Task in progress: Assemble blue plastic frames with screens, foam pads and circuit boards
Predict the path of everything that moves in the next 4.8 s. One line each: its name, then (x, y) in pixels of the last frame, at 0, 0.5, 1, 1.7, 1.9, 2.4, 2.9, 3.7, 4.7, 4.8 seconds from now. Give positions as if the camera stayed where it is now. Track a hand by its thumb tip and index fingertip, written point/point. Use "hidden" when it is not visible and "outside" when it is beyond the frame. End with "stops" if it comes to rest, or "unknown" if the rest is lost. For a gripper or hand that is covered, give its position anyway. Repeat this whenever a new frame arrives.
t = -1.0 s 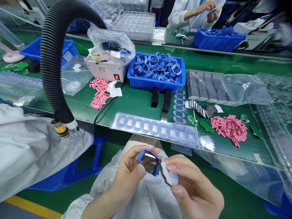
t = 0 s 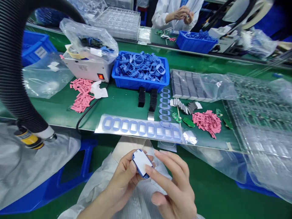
blue plastic watch frame with screen: (141, 164) (145, 163) (148, 164) (154, 168) (153, 167) (153, 166) (151, 163) (154, 168) (154, 170) (153, 171)
white rectangular pad: (142, 162) (145, 161) (148, 162) (154, 166) (153, 166) (153, 165) (152, 162) (155, 168) (154, 169) (153, 171)
small pink strip: hidden hidden (231, 138) (165, 173) (163, 173) (159, 175) (158, 170) (163, 174) (163, 174) (160, 175)
left hand: (137, 161)/(146, 154) (141, 156)/(148, 153) (143, 157)/(151, 155) (149, 163)/(158, 157) (147, 162)/(157, 156) (147, 163)/(156, 155) (148, 163)/(154, 152) (151, 174)/(154, 156) (148, 181)/(149, 152) (153, 187)/(151, 166)
right hand: (157, 202)/(148, 170) (221, 137)/(224, 137) (232, 140)/(231, 139) (178, 172)/(169, 174) (175, 171)/(165, 173) (177, 188)/(160, 181) (165, 180)/(164, 169) (156, 186)/(162, 164) (158, 179)/(161, 164) (155, 178)/(158, 165)

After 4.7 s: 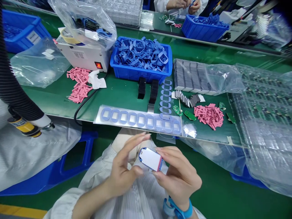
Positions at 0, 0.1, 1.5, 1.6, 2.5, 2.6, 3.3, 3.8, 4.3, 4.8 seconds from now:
blue plastic watch frame with screen: (150, 159) (149, 160) (159, 143) (157, 145) (154, 141) (153, 140) (153, 140) (157, 139) (48, 164) (39, 149)
blue oval face cover: (166, 117) (166, 117) (166, 117) (166, 117) (166, 117) (166, 117) (160, 126) (206, 136) (80, 138) (66, 141)
narrow clear strip of blue covers: (166, 100) (166, 100) (164, 108) stops
left hand: (144, 170)/(146, 142) (149, 176)/(147, 156) (158, 138)/(163, 136) (158, 142)/(162, 139) (154, 139)/(156, 136) (154, 138)/(156, 135) (154, 140)/(155, 136) (157, 141)/(159, 135) (40, 164)/(51, 156) (38, 143)/(39, 142)
right hand: (155, 168)/(158, 154) (151, 168)/(155, 155) (173, 162)/(171, 157) (178, 154)/(176, 146) (161, 133)/(161, 125) (161, 133)/(162, 124) (161, 130)/(159, 120) (205, 137)/(194, 124) (80, 134)/(72, 140) (67, 138)/(61, 143)

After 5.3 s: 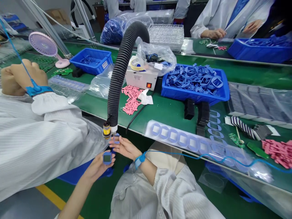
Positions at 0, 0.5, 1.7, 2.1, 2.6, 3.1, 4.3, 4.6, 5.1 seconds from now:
blue plastic watch frame with screen: (107, 158) (104, 142) (212, 165) (228, 170) (227, 168) (239, 177) (248, 181) (268, 202) (255, 196)
blue oval face cover: (116, 139) (118, 155) (256, 190) (265, 195) (269, 199) (239, 183) (241, 183) (258, 206) (252, 199)
left hand: (106, 155)/(109, 151) (103, 142)/(106, 135) (203, 158)/(215, 158) (220, 159)/(238, 163) (221, 160)/(227, 158) (236, 182)/(234, 168) (242, 183)/(261, 182) (266, 205)/(264, 196) (267, 202)/(258, 193)
right hand: (116, 137)/(112, 138) (120, 153)/(114, 156) (282, 189)/(237, 180) (291, 196)/(246, 183) (259, 207)/(276, 188) (236, 186)/(268, 172) (231, 183)/(266, 176) (276, 202)/(262, 194) (255, 195)/(256, 192)

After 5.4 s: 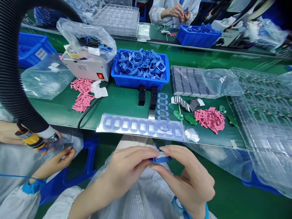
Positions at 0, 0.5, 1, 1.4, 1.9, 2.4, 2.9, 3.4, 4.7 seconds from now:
blue plastic watch frame with screen: (161, 159) (162, 158) (160, 157) (163, 156) (171, 149) (170, 161) (166, 154) (171, 169) (158, 164)
white rectangular pad: hidden hidden hidden hidden hidden (169, 158) (167, 154) (171, 169) (158, 164)
small pink strip: hidden hidden hidden hidden hidden hidden (159, 156) (170, 178) (159, 172)
blue oval face cover: (161, 164) (162, 160) (160, 158) (163, 158) hidden hidden hidden hidden hidden
left hand: (151, 158)/(160, 156) (152, 159)/(161, 157) (154, 157)/(156, 157) (159, 157)/(159, 157) (169, 153)/(168, 151) (165, 162)/(166, 156) (162, 168)/(153, 135) (165, 159)/(171, 145) (155, 157)/(161, 154)
right hand: (156, 160)/(163, 152) (164, 158)/(167, 152) (165, 159)/(164, 157) (168, 158)/(166, 156) (165, 152)/(172, 145) (176, 159)/(175, 155) (168, 156)/(171, 147) (171, 160)/(163, 157) (191, 118)/(190, 116)

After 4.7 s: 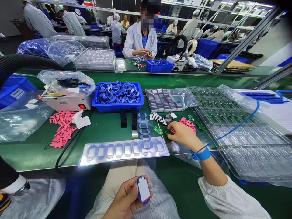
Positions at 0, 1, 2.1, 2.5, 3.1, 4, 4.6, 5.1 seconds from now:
blue plastic watch frame with screen: (144, 190) (145, 185) (140, 178) (140, 181) (144, 182) (153, 183) (156, 190) (152, 182)
white rectangular pad: (144, 189) (146, 184) (138, 179) hidden hidden hidden hidden hidden
small pink strip: (146, 200) (149, 194) hidden hidden hidden hidden hidden hidden
blue oval face cover: hidden hidden hidden hidden hidden (153, 181) (157, 187) (152, 176)
green circuit board: (172, 130) (157, 172) (145, 176) (142, 181) (145, 183) (153, 189) (156, 195) (152, 185)
left hand: (139, 182)/(146, 177) (141, 180)/(149, 173) (139, 185)/(137, 167) (140, 189)/(136, 170) (146, 189)/(138, 174) (150, 189)/(151, 181) (153, 194)/(156, 183) (146, 180)/(149, 175)
right hand: (170, 133)/(168, 130) (162, 177)/(162, 170) (148, 184)/(146, 167) (145, 190)/(142, 172) (149, 191)/(144, 175) (154, 186)/(153, 184) (156, 190)/(155, 188) (156, 184)/(150, 181)

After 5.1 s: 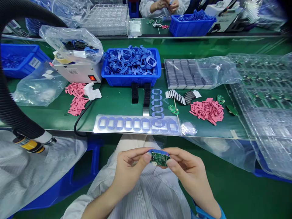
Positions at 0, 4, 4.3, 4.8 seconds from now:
small dark glass screen: (146, 111) (144, 111) (144, 144) (152, 156)
right hand: (164, 158)/(157, 154) (143, 111)/(144, 110) (144, 139)/(145, 144) (159, 154)/(159, 153)

